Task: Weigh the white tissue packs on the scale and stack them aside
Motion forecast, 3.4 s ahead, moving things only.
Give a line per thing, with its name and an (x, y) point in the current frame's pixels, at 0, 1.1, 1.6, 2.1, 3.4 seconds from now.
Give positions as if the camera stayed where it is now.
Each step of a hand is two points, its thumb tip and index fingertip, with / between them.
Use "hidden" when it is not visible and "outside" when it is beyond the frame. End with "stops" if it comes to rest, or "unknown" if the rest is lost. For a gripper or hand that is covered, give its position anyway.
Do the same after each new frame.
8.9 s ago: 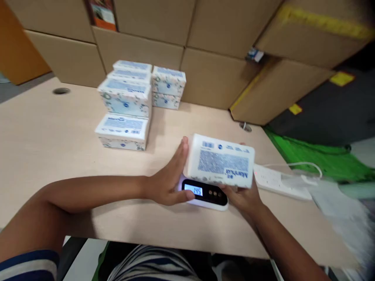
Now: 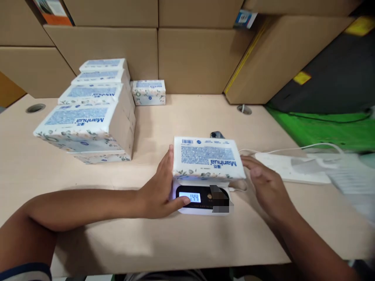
white Manhua tissue pack: (208, 161) (90, 186) (90, 181) stops
white Manhua tissue pack: (148, 92) (148, 92) (144, 102) (162, 109) (209, 154)
right hand: (245, 169)/(223, 164) (123, 195)/(110, 175) (143, 107)/(143, 95) (162, 114)/(164, 107) (266, 155)/(244, 129)

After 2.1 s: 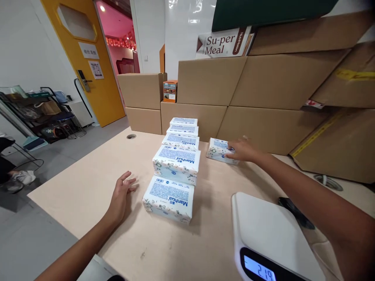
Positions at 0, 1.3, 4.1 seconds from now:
white Manhua tissue pack: (223, 151) (293, 216) (293, 214)
left hand: (126, 177)/(130, 173) (258, 280)/(252, 212) (248, 240)/(251, 206)
right hand: (223, 155)/(225, 150) outside/(352, 203) outside/(349, 212)

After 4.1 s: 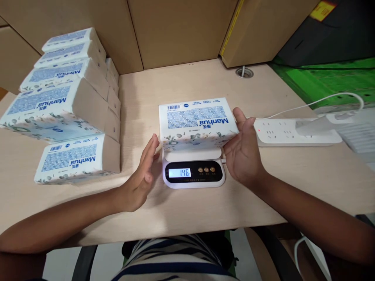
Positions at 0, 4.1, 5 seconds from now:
white Manhua tissue pack: (197, 125) (21, 158) (21, 158)
left hand: (145, 174)/(156, 138) outside/(137, 264) (153, 227)/(141, 226)
right hand: (252, 114)/(233, 101) (231, 157)/(238, 109) (227, 161)/(248, 129)

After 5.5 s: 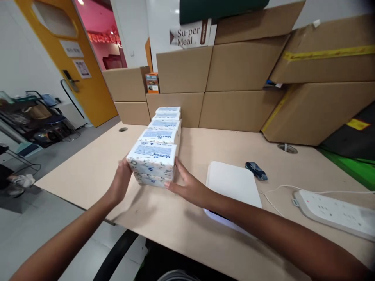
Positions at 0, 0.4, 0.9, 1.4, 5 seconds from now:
white Manhua tissue pack: (152, 159) (223, 165) (237, 177) (195, 123) (195, 123)
left hand: (118, 157)/(142, 146) (199, 190)/(194, 155) (215, 178)/(216, 156) (209, 171)/(207, 158) (118, 180)/(134, 165)
right hand: (160, 183)/(172, 155) (241, 174)/(243, 157) unknown

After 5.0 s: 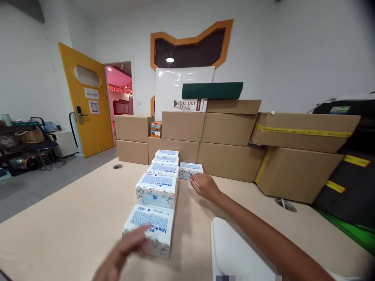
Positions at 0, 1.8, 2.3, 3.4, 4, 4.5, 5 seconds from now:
white Manhua tissue pack: (149, 229) (268, 242) (267, 243) (266, 240) (266, 239) (265, 239) (261, 236)
left hand: (112, 238)/(132, 215) (233, 261)/(230, 218) (236, 263)/(239, 224) (233, 261)/(231, 220) (226, 252)/(222, 214) (226, 250)/(222, 213) (220, 242)/(220, 215)
right hand: (190, 182)/(188, 182) outside/(327, 247) outside/(321, 250) outside/(312, 248) outside/(319, 249) outside/(317, 248) (354, 277)/(326, 254)

